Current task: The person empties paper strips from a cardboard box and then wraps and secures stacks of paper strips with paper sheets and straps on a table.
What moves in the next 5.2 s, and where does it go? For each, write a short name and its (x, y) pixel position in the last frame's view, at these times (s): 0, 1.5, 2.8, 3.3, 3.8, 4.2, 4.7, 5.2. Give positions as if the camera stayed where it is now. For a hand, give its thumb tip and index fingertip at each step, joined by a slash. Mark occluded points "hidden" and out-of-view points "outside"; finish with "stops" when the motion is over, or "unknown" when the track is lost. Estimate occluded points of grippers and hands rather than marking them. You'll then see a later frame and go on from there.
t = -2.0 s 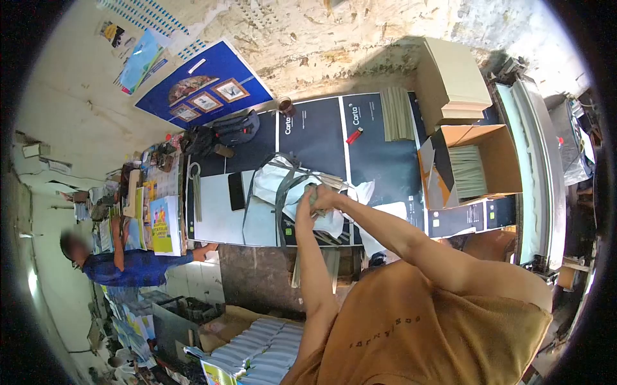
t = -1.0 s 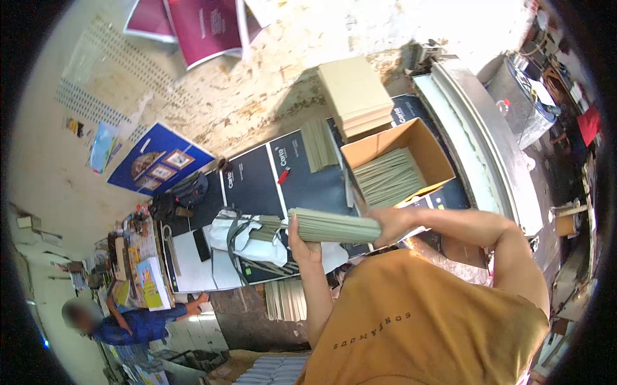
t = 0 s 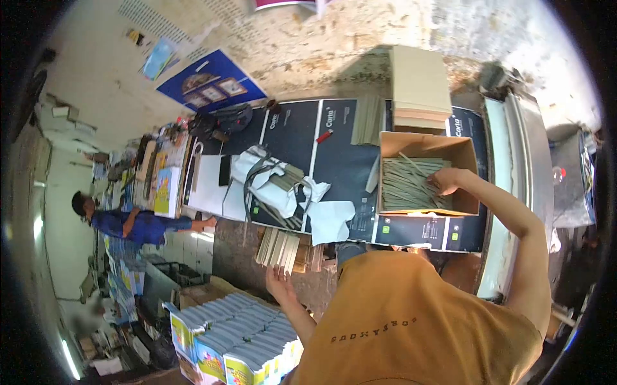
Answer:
bundle of grey-green paper strips: hidden (288, 182) (284, 182) (279, 183) (270, 195) (277, 193) (280, 192) (298, 206)
left hand: (268, 269)/(270, 265) (290, 179)/(288, 188) (285, 180)/(282, 185) (280, 179)/(276, 183) (272, 190)/(273, 190) (290, 196)/(286, 193) (264, 195)/(276, 196) (274, 184)/(285, 184)
right hand: (438, 198)/(431, 184) (288, 158)/(297, 169) (288, 190)/(296, 192) (295, 189)/(302, 186) (292, 185)/(301, 184) (266, 198)/(278, 198) (272, 197)/(276, 195) (299, 221)/(302, 221)

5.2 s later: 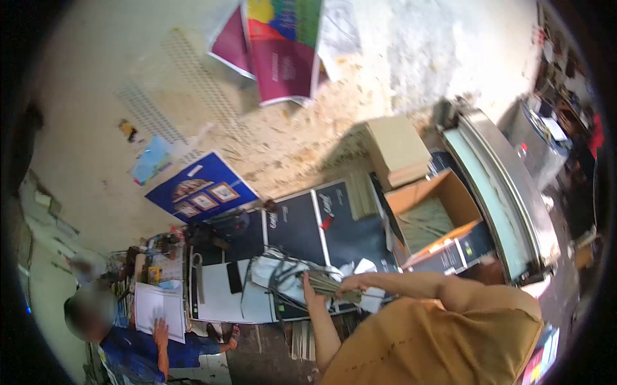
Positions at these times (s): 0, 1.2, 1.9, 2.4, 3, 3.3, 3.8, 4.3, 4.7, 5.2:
bundle of grey-green paper strips: (332, 287) (365, 278) (435, 211) (418, 219) hidden hidden hidden hidden hidden hidden
bundle of grey-green paper strips: hidden hidden hidden hidden hidden (311, 274) (310, 280) (342, 290) (423, 217) (421, 224)
torn white paper sheet: (369, 295) (369, 295) (369, 295) (369, 295) (369, 295) (369, 295) (369, 295) (369, 295) (369, 295) (364, 282)
left hand: (303, 273)/(311, 271) (377, 266)/(371, 266) (373, 270)/(358, 267) (331, 312)/(326, 311) (290, 302)/(278, 308) (317, 300)/(303, 305) (320, 306)/(311, 304) (317, 303)/(309, 303) (304, 313)/(298, 318) (375, 284)/(361, 282)
right hand: (339, 299)/(338, 299) (370, 287)/(359, 272) (449, 216)/(444, 210) (423, 224)/(416, 211) (307, 287)/(309, 276) (307, 281)/(310, 271) (295, 283)/(299, 283) (360, 299)/(362, 298) (455, 218)/(447, 203) (440, 224)/(429, 207)

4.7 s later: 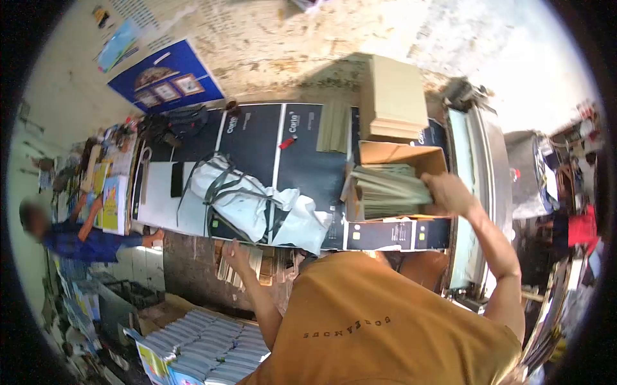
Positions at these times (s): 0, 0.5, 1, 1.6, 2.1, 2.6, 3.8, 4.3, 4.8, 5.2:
white wrapping paper: (233, 199) (233, 199) (233, 199) (226, 197) (222, 193) (224, 200) (243, 207) (239, 213) (216, 211) (219, 211)
dark plastic straps: (222, 190) (222, 190) (222, 190) (219, 183) (217, 177) (222, 187) (236, 203) (237, 206) (245, 206) (233, 211)
torn white paper sheet: (304, 224) (305, 223) (287, 209) (295, 226) stops
left hand: (233, 240)/(227, 243) (314, 232)/(302, 225) (285, 231)/(279, 226) (211, 189)/(208, 174) (198, 176)/(201, 171) (217, 204)/(208, 195) (230, 207)/(208, 197) (222, 210)/(199, 206) (208, 218)/(177, 208) (212, 222)/(186, 198)
right hand: (429, 208)/(428, 187) (408, 201)/(403, 176) (305, 223)/(301, 208) (285, 201)/(285, 193) (248, 210)/(248, 203) (249, 203)/(249, 182) (255, 212)/(245, 202) (233, 192)/(241, 186) (250, 192)/(258, 186) (262, 181)/(268, 176)

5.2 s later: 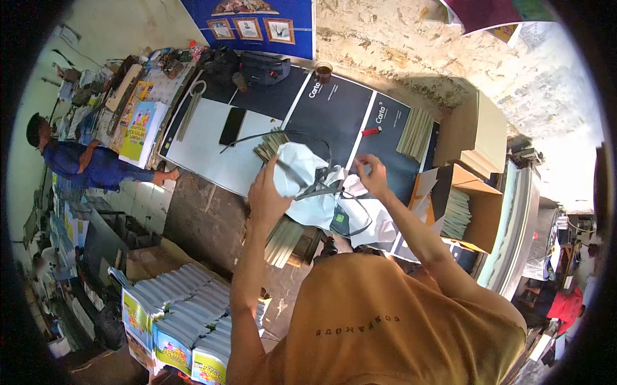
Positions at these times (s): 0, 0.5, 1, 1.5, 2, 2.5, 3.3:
thick bundle of grey-green paper strips: (273, 149) (273, 149) (283, 154) (281, 157) (279, 137) (314, 104) (474, 173)
white wrapping paper: (307, 183) (334, 198) (338, 172) (343, 176) (328, 195) (345, 184) (345, 184)
dark plastic straps: (323, 188) (308, 203) (306, 185) (307, 193) (303, 196) (346, 184) (346, 184)
left hand: (296, 194)/(275, 157) (355, 182)/(350, 162) (368, 174)/(365, 155) (370, 179)/(370, 161) (374, 190)/(373, 170) (360, 222)/(342, 190) (435, 194)/(448, 155)
right hand: (354, 165)/(360, 162) (282, 140)/(296, 128) (272, 165)/(297, 147) (274, 165)/(290, 147) (264, 125)/(275, 107) (300, 80)/(309, 71) (460, 166)/(471, 155)

